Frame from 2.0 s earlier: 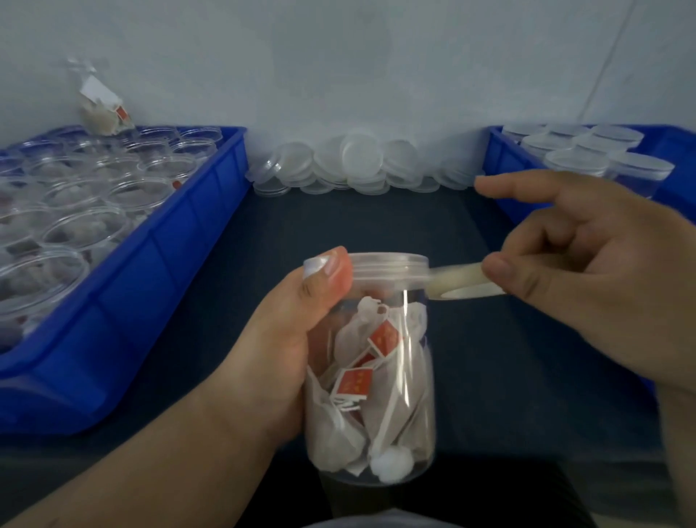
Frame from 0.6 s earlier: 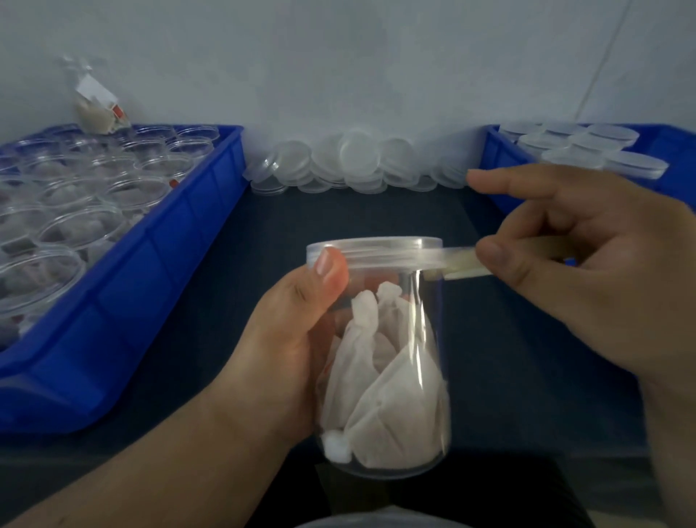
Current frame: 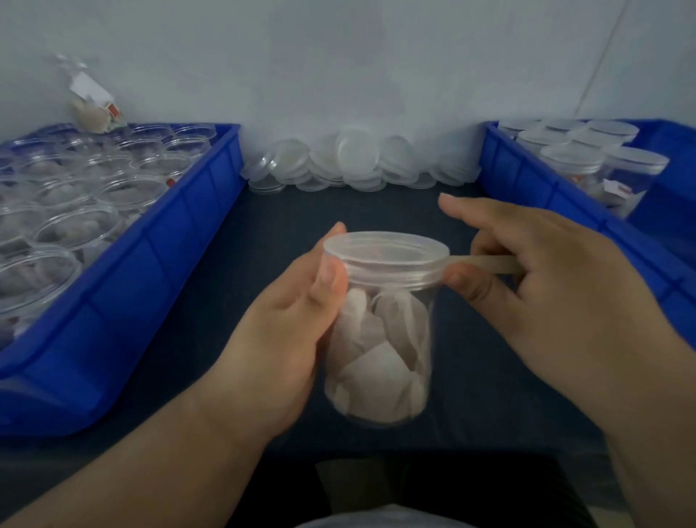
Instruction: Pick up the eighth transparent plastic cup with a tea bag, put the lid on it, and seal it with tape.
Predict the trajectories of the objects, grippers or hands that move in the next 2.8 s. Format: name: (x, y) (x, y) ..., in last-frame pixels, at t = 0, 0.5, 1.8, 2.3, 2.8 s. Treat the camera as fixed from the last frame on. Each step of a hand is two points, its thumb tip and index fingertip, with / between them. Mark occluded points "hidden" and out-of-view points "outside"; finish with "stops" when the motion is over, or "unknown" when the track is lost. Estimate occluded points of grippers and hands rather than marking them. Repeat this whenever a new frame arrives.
clear lidded cup of tea bags: (381, 330) (359, 347) (351, 356) (371, 354) (376, 344)
roll of clear tape: (478, 266) (461, 275) (468, 284) (468, 274) (450, 296)
left hand: (357, 273)/(372, 231) (369, 283)/(372, 270) (384, 283)/(347, 259) (395, 317)/(349, 237) (423, 352)/(352, 214)
right hand: (442, 268)/(429, 197) (480, 255)/(441, 185) (444, 283)/(416, 228) (433, 277)/(414, 216) (422, 306)/(430, 276)

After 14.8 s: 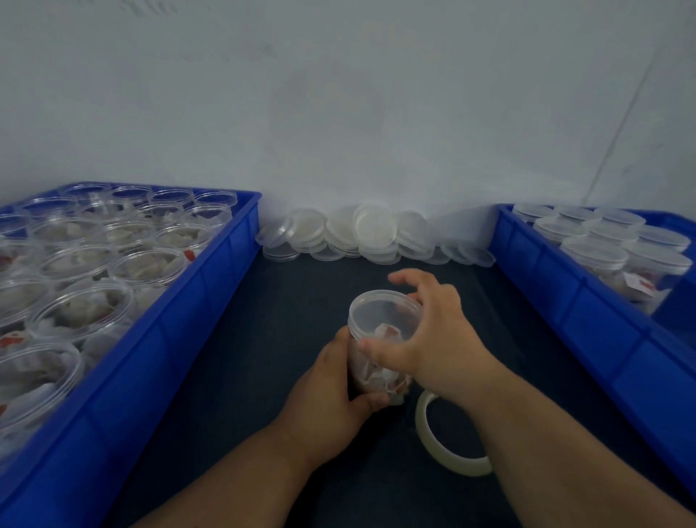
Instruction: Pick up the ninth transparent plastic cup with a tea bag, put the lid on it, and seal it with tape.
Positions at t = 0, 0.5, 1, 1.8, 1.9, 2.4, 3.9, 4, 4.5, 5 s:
clear cup of tea bags: (383, 352) (379, 352) (390, 353) (412, 374) (412, 374) (412, 374) (431, 474) (432, 479) (432, 508) (427, 514)
roll of clear tape: (456, 433) (456, 433) (454, 428) (473, 388) (473, 395) (488, 419) (561, 346) (562, 350) (547, 353) (538, 364)
translucent round plastic lid: (386, 317) (384, 316) (393, 314) (414, 332) (414, 332) (414, 332) (451, 397) (455, 403) (460, 435) (444, 426)
left hand: (389, 398)/(372, 329) (400, 399)/(383, 345) (405, 382)/(306, 294) (472, 430)/(459, 367) (452, 418)/(445, 390) (455, 485)/(435, 486) (514, 487)/(419, 351) (534, 506)/(424, 351) outside/(423, 365) (441, 445)/(411, 377)
right hand: (359, 349)/(384, 271) (344, 337)/(403, 259) (437, 488)/(435, 442) (491, 494)/(482, 467) (478, 505)/(475, 481) (478, 468)/(454, 450) (518, 435)/(532, 473) (520, 439)/(536, 481) (493, 464)/(524, 488) (610, 418)/(546, 342)

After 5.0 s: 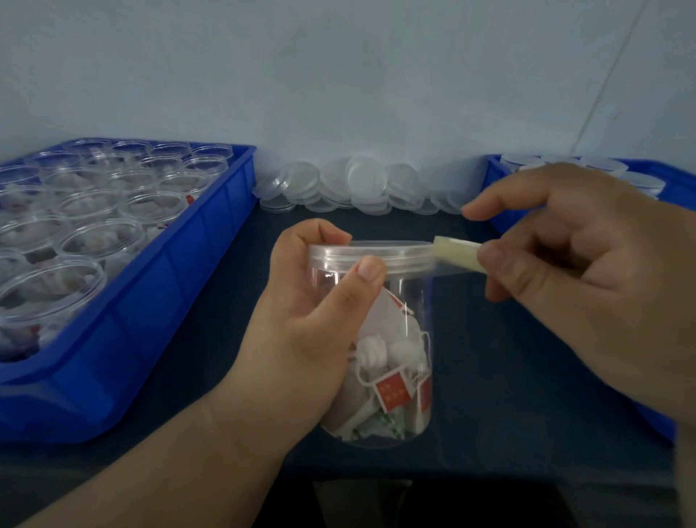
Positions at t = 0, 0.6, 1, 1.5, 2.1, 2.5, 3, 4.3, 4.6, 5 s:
clear cup of tea bags: (374, 346) (388, 354) (395, 342) (382, 356) (398, 368) (388, 348) (395, 362) (403, 353) (409, 368) (409, 355)
roll of clear tape: (478, 257) (500, 268) (516, 274) (503, 293) (488, 250) (492, 273) (523, 269) (551, 269) (540, 277) (546, 292)
translucent round plastic lid: (373, 255) (389, 252) (407, 250) (390, 261) (405, 260) (398, 260) (404, 255) (413, 250) (425, 261) (435, 271)
left hand: (373, 272)/(362, 244) (391, 286)/(361, 226) (379, 265)/(375, 222) (405, 282)/(403, 269) (387, 271)/(408, 262) (450, 321)/(369, 220) (398, 258)/(419, 273) (411, 268)/(435, 281) (394, 285)/(429, 271) (444, 315)/(440, 250)
right hand: (484, 240)/(459, 208) (456, 239)/(442, 210) (451, 260)/(458, 217) (513, 245)/(483, 225) (469, 240)/(453, 190) (442, 272)/(433, 222) (492, 271)/(467, 207) (517, 261)/(496, 175) (497, 275)/(477, 184) (503, 298)/(477, 202)

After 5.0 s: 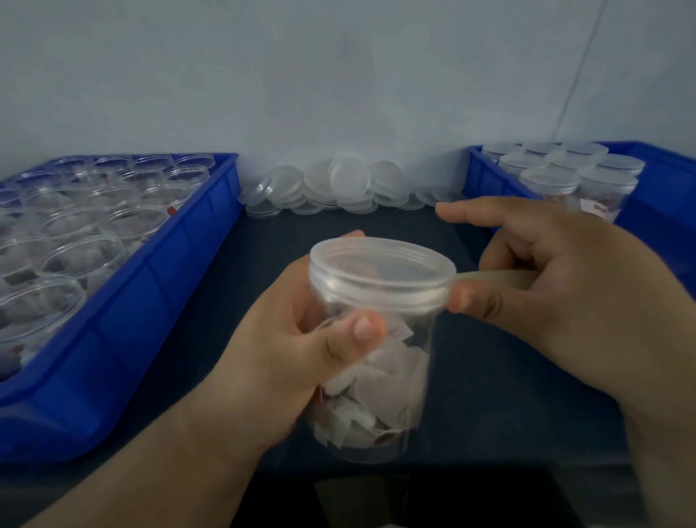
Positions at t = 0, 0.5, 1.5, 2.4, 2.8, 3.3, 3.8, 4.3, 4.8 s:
clear cup of tea bags: (373, 353) (344, 352) (360, 348) (364, 362) (356, 351) (354, 338) (335, 334) (340, 345) (351, 320)
roll of clear tape: (495, 282) (478, 293) (460, 285) (470, 276) (450, 280) (439, 281) (416, 270) (411, 277) hidden
translucent round plastic lid: (382, 269) (338, 271) (357, 267) (366, 272) (351, 273) (359, 272) (332, 272) (336, 282) (339, 256)
left hand: (387, 312)/(398, 247) (354, 266)/(371, 290) (388, 310)/(352, 243) (368, 339)/(368, 257) (393, 324)/(300, 204) (396, 333)/(319, 205) (395, 334)/(323, 213) (401, 334)/(332, 259) (407, 325)/(344, 247)
right hand: (448, 291)/(430, 197) (450, 260)/(444, 187) (410, 282)/(400, 215) (433, 273)/(407, 202) (404, 290)/(388, 225) (430, 296)/(407, 273) (410, 296)/(393, 285) (395, 300)/(382, 310) (439, 214)/(437, 237)

